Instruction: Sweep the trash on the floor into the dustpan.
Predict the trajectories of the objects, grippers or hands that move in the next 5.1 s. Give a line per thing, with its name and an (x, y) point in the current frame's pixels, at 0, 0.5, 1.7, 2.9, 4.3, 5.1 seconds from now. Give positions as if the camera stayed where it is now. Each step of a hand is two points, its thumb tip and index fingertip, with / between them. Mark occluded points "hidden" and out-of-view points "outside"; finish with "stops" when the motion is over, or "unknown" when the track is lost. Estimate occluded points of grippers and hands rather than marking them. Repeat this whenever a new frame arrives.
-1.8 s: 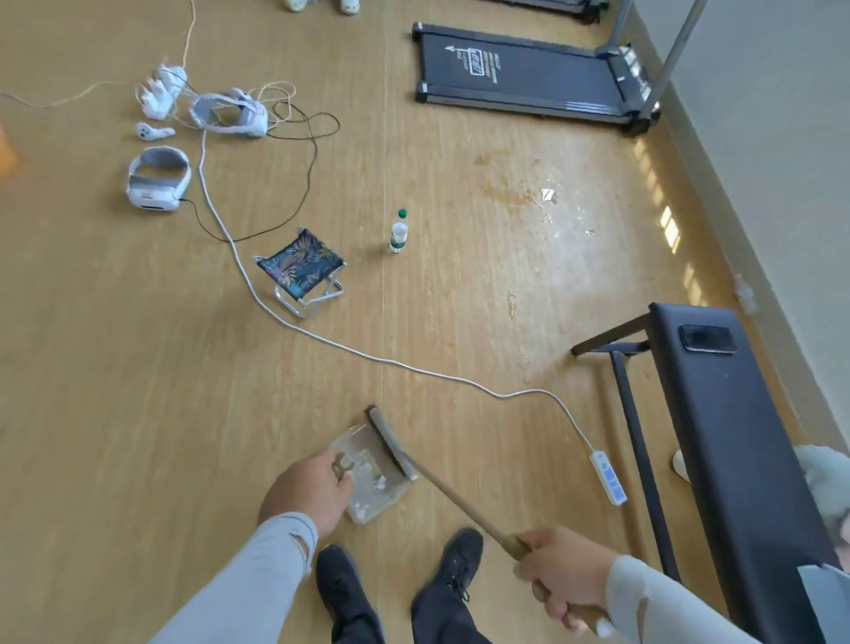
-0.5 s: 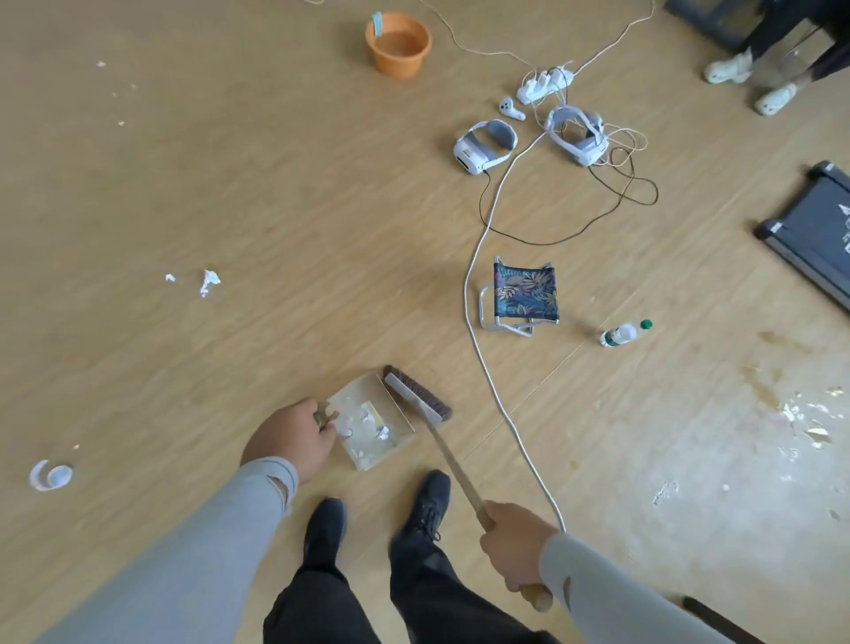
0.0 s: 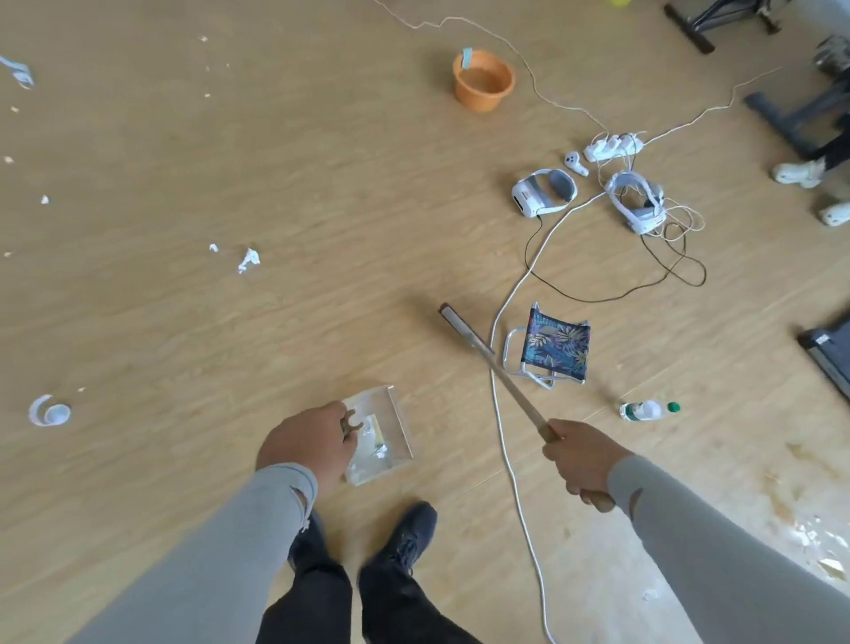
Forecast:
clear long-handled dustpan: (376, 433) (352, 450) (168, 470) outside outside outside
broom with brown handle: (502, 376) (452, 491) (314, 454) (54, 469) outside outside
left hand: (349, 423)/(339, 430) (328, 447)/(316, 456) (122, 479)/(118, 483) outside outside outside
right hand: (564, 454)/(551, 448) (535, 574)/(520, 565) (420, 543)/(400, 500) (138, 547)/(156, 544) outside outside

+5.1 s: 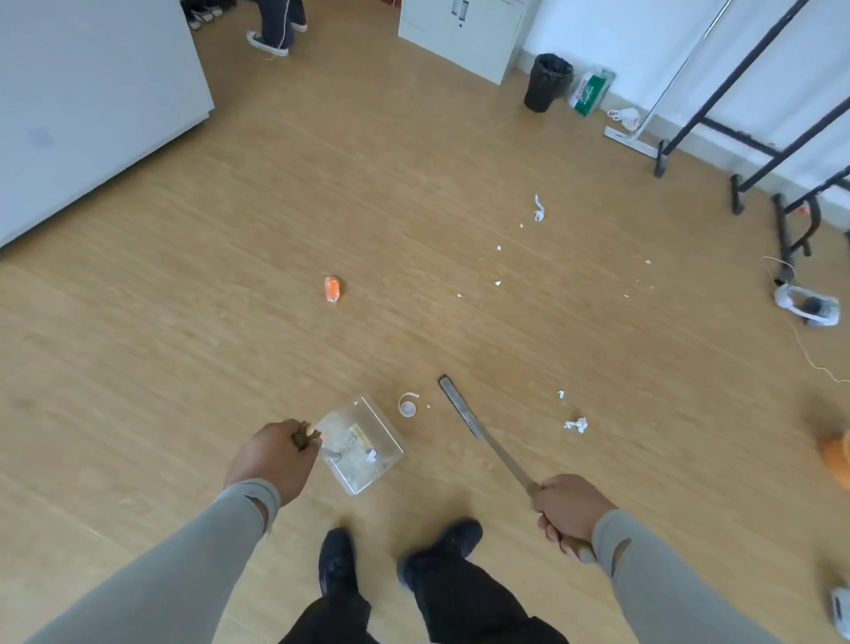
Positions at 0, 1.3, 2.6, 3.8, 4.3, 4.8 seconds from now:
clear long-handled dustpan: (359, 445) (384, 419) (630, 407) (656, 384) (659, 376) (660, 370)
broom with brown handle: (505, 455) (451, 434) (747, 461) (732, 401) (748, 414) (728, 380)
left hand: (314, 434)/(303, 451) (356, 411)/(350, 421) (593, 382)/(589, 387) (641, 362)/(638, 367) (647, 354)/(643, 360) (640, 356)/(641, 360)
right hand: (542, 507)/(537, 515) (512, 477)/(496, 466) (778, 524)/(766, 520) (763, 441)/(755, 446) (832, 469)/(808, 453) (746, 416)/(744, 422)

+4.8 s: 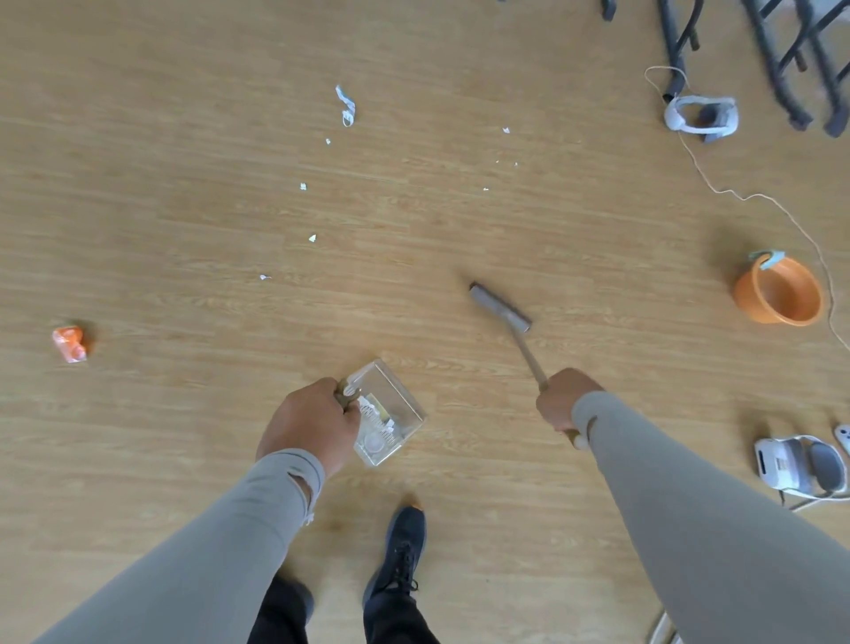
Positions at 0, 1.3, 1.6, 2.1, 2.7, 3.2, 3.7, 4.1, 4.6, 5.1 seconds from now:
clear long-handled dustpan: (382, 413) outside outside outside outside outside outside outside outside outside
broom with brown handle: (526, 353) (23, 483) outside outside outside outside outside outside outside (101, 140)
orange wrapper: (70, 344) (70, 344) (70, 344) (70, 344) (70, 344) outside outside outside outside outside
left hand: (346, 399)/(339, 414) outside outside outside outside outside outside outside outside outside
right hand: (553, 409)/(553, 418) (134, 560)/(179, 480) outside outside outside outside outside outside outside (120, 171)/(138, 199)

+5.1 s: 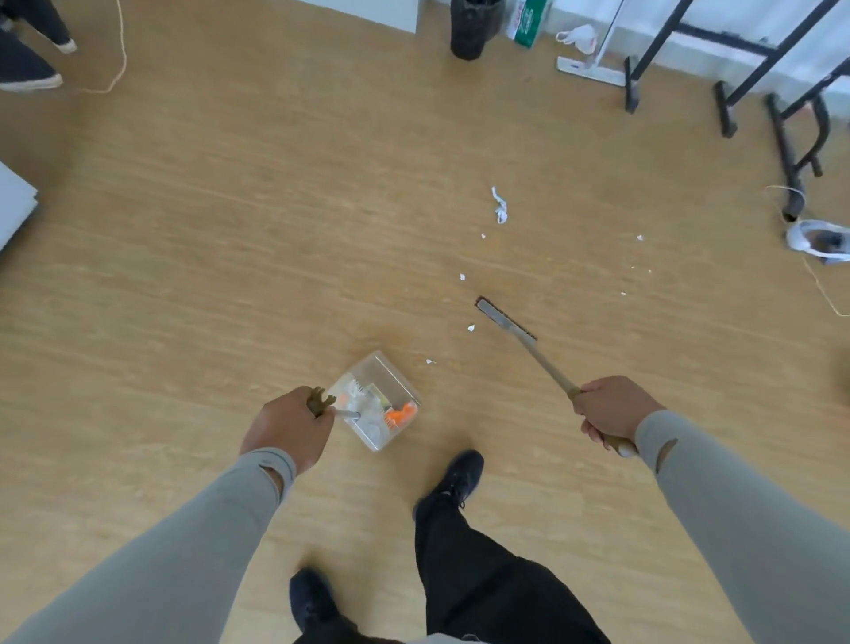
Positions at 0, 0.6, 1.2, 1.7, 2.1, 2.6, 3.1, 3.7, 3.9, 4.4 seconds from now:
clear long-handled dustpan: (373, 401) (424, 349) (411, 353) (423, 307) (474, 242) (504, 201) (495, 203) (491, 195) (492, 193) (523, 162)
broom with brown handle: (545, 363) (523, 355) (502, 355) (568, 291) (607, 230) (586, 166) (581, 202) (579, 199) (577, 191) (622, 154)
orange wrapper: (400, 414) (410, 410) (411, 409) (425, 360) (445, 331) (454, 321) (455, 318) (455, 318) (456, 317) (458, 303)
left hand: (326, 406)/(322, 416) (383, 345)/(380, 351) (377, 350)/(373, 359) (376, 292)/(370, 298) (432, 232)/(429, 239) (473, 193)/(469, 197) (470, 185)/(466, 192) (470, 183)/(469, 185) (469, 182)/(468, 185) (490, 152)/(488, 158)
right hand: (585, 404)/(580, 419) (599, 381)/(579, 377) (581, 376)/(564, 379) (607, 348)/(598, 355) (640, 272)/(630, 276) (605, 192)/(602, 197) (655, 215)/(635, 215) (649, 207)/(628, 209) (631, 197)/(614, 199) (662, 180)/(655, 181)

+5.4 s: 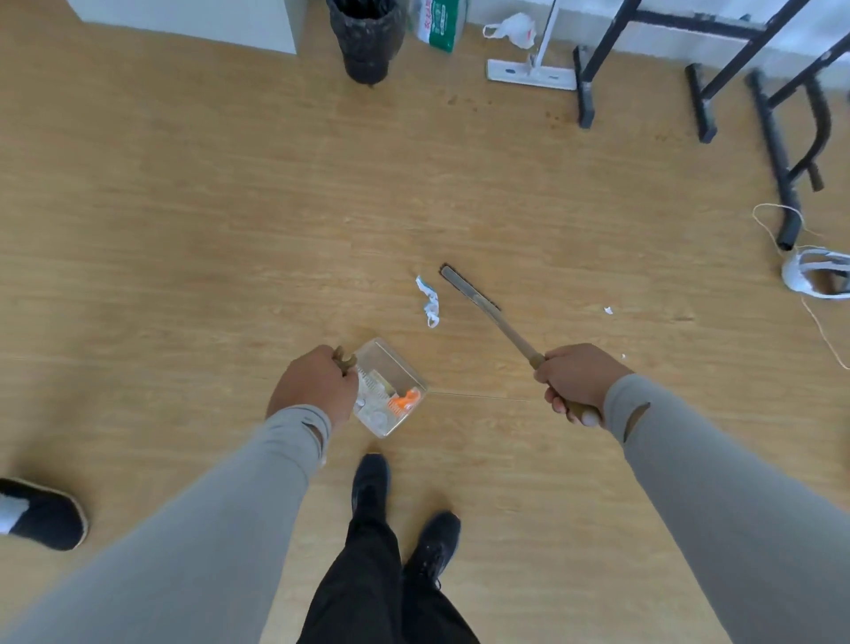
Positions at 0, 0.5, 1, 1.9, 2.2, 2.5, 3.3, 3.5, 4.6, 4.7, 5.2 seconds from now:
clear long-handled dustpan: (385, 388) (362, 369) (378, 374) (539, 384) (651, 390) (719, 387) (749, 308) (753, 306) (826, 391) (819, 413) (813, 451)
broom with brown handle: (511, 333) (491, 394) (473, 366) (725, 492) (848, 511) outside outside outside outside outside outside
orange wrapper: (405, 398) (374, 385) (393, 384) (563, 409) (671, 419) (739, 415) (766, 335) (771, 330) (844, 412) (838, 436) (834, 474)
left hand: (344, 366)/(336, 376) (341, 359)/(338, 365) (343, 358)/(338, 370) (478, 359)/(464, 358) (586, 349)/(565, 336) (654, 343)/(634, 336) (705, 263)/(685, 265) (708, 266)/(691, 270) (785, 378)/(768, 380) (776, 400)/(758, 401) (773, 432)/(766, 433)
right hand: (547, 379)/(538, 388) (608, 426)/(582, 412) (526, 429)/(510, 427) (773, 599)/(741, 591) outside/(841, 596) outside outside outside outside outside outside

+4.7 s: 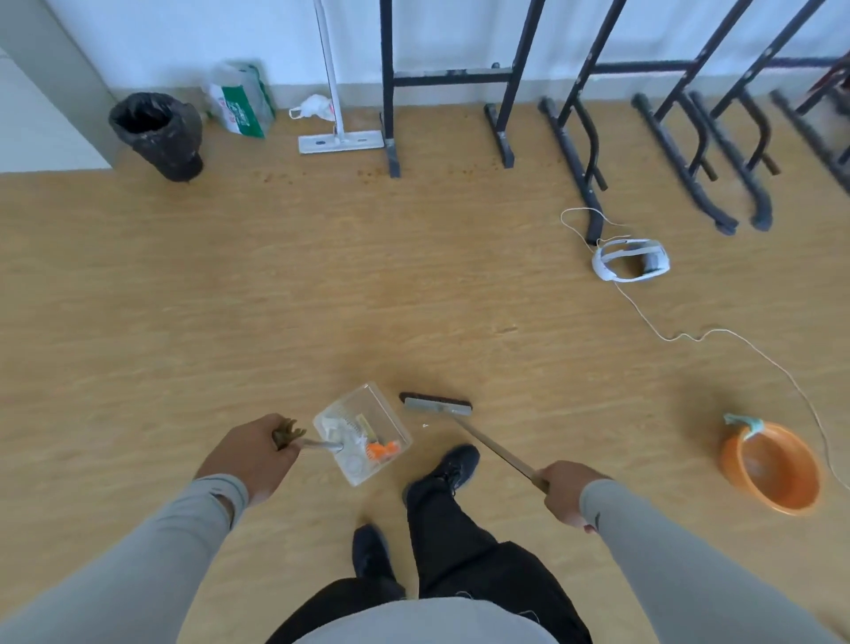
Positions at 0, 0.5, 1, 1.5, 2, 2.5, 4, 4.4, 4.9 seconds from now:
clear long-handled dustpan: (363, 433) (357, 471) (378, 448) (372, 446) (373, 448) (384, 448) (322, 468) (266, 495) (207, 504)
broom with brown handle: (493, 445) (515, 460) (458, 473) (477, 452) (496, 438) (506, 441) (445, 409) (355, 483) (312, 388)
orange wrapper: (382, 450) (376, 488) (387, 464) (382, 463) (382, 466) (396, 464) (343, 476) (283, 504) (233, 502)
left hand: (297, 434)/(289, 438) (311, 463)/(307, 466) (359, 434)/(354, 435) (354, 435)/(350, 436) (351, 438)/(347, 438) (351, 438)/(343, 441) (266, 483)/(260, 492) (227, 502)/(224, 510) (160, 534)/(157, 547)
right hand: (570, 497)/(539, 481) (591, 525)/(568, 505) (512, 542)/(499, 538) (524, 510)/(510, 498) (567, 502)/(561, 477) (538, 500)/(533, 497) (495, 461)/(490, 443) (419, 526)/(411, 523) (356, 413)/(354, 403)

